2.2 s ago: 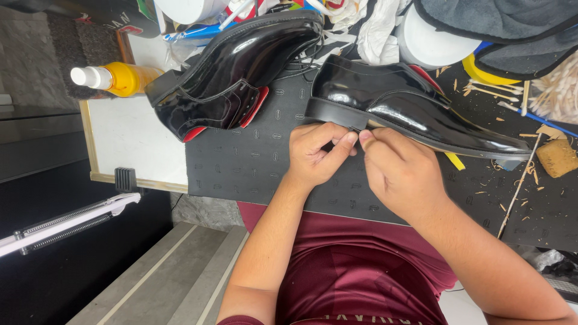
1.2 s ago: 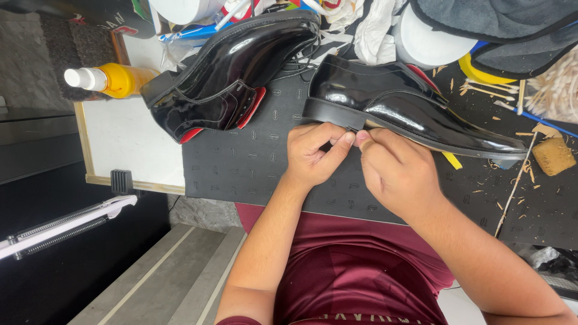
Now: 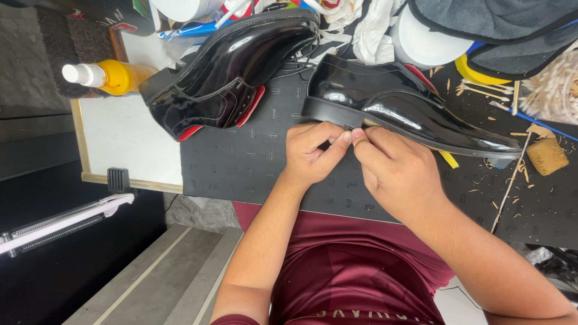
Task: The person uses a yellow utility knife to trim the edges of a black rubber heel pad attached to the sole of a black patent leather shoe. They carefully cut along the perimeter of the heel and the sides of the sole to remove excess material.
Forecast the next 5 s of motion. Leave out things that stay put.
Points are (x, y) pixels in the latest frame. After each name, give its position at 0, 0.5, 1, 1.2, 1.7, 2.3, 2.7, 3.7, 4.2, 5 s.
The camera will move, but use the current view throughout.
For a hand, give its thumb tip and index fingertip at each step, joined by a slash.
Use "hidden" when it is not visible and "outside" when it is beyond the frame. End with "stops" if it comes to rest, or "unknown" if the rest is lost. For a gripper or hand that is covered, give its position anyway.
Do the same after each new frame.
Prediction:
black patent leather shoe with tan sole: (401, 108) (401, 108) (402, 104) (402, 104) (401, 104) (402, 103) (401, 105) (359, 164) (351, 156) (340, 157)
small metal knife blade: (349, 128) (350, 125) (350, 125) (348, 124) (355, 127) (350, 123) (348, 126) hidden hidden (358, 69)
left hand: (350, 133)/(345, 140) (351, 132)/(351, 139) (353, 133)/(349, 141) (352, 133)/(348, 140) (353, 132)/(352, 139) (352, 132)/(350, 138) (352, 133)/(348, 139) (347, 140)/(321, 138) (337, 115)/(336, 102) (324, 99)/(331, 105)
right hand: (360, 145)/(359, 143) (364, 141)/(357, 133) (364, 142)/(356, 133) (363, 141)/(356, 132) (367, 142)/(364, 137) (366, 140)/(359, 133) (364, 147)/(361, 146) (423, 138)/(427, 136) (383, 108)/(388, 109) (361, 75)/(365, 77)

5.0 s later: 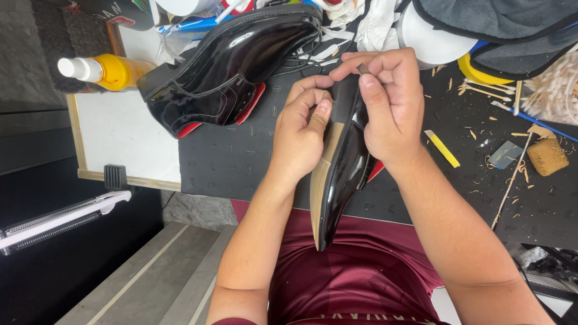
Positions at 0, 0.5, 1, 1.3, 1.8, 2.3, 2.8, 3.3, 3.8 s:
black patent leather shoe with tan sole: (343, 158) (363, 162) (390, 129) (398, 138) (433, 117) (427, 104) (436, 100) (432, 104) (429, 102)
small metal knife blade: (363, 70) (408, 83) (364, 197) (341, 255) hidden hidden hidden hidden hidden
left hand: (328, 100)/(335, 105) (376, 131)/(345, 106) (372, 133)/(342, 128) (378, 127)/(366, 77) (383, 126)/(338, 113) (370, 113)/(366, 114) (380, 106)/(369, 123) (371, 122)/(374, 127) (373, 122)/(373, 128)
right hand: (366, 76)/(371, 78) (409, 89)/(414, 86) (485, 194)/(498, 193) (348, 253)/(344, 240) (411, 150)/(418, 144) (411, 137)/(418, 131) (406, 128)/(412, 118) (388, 131)/(386, 118) (385, 132)/(382, 116)

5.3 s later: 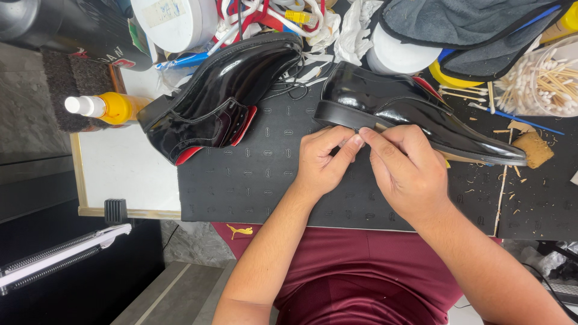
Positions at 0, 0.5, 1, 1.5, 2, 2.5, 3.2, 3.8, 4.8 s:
small metal knife blade: (357, 131) (361, 133) (360, 132) (378, 137) (373, 134) (369, 134) stops
right hand: (372, 145)/(364, 130) (378, 144)/(371, 131) (376, 146)/(369, 132) (386, 141)/(387, 139) (384, 139)/(382, 135) (384, 140)/(379, 135) (372, 141)/(375, 142) stops

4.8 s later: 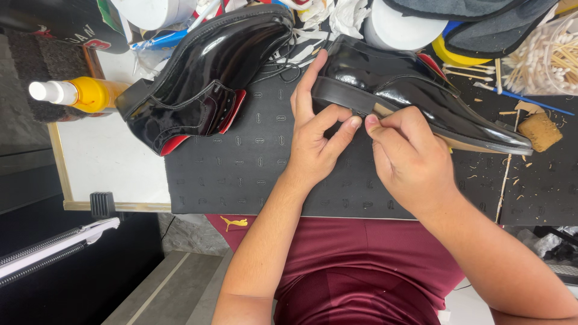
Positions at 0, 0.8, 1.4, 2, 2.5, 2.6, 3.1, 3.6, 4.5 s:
black patent leather shoe with tan sole: (412, 96) (411, 96) (411, 96) (417, 101) (437, 149) (430, 145) (420, 130) (432, 111) (432, 107)
small metal knife blade: (363, 116) (363, 116) (365, 117) (401, 155) hidden hidden hidden (370, 121) (368, 118)
left hand: (359, 122)/(354, 125) (361, 123)/(354, 127) (362, 123)/(354, 127) (358, 125)/(371, 114) (373, 142)/(380, 137) (374, 138)/(374, 134) (365, 127)/(368, 122) (362, 124)/(364, 117) (363, 119)/(362, 112)
right hand: (369, 127)/(371, 128) (372, 129)/(372, 125) (374, 131)/(375, 127) (409, 152)/(414, 149) (461, 155)/(472, 150) (453, 144)/(463, 138) (435, 107)/(443, 106) (380, 130)/(376, 117) (375, 128)/(370, 117)

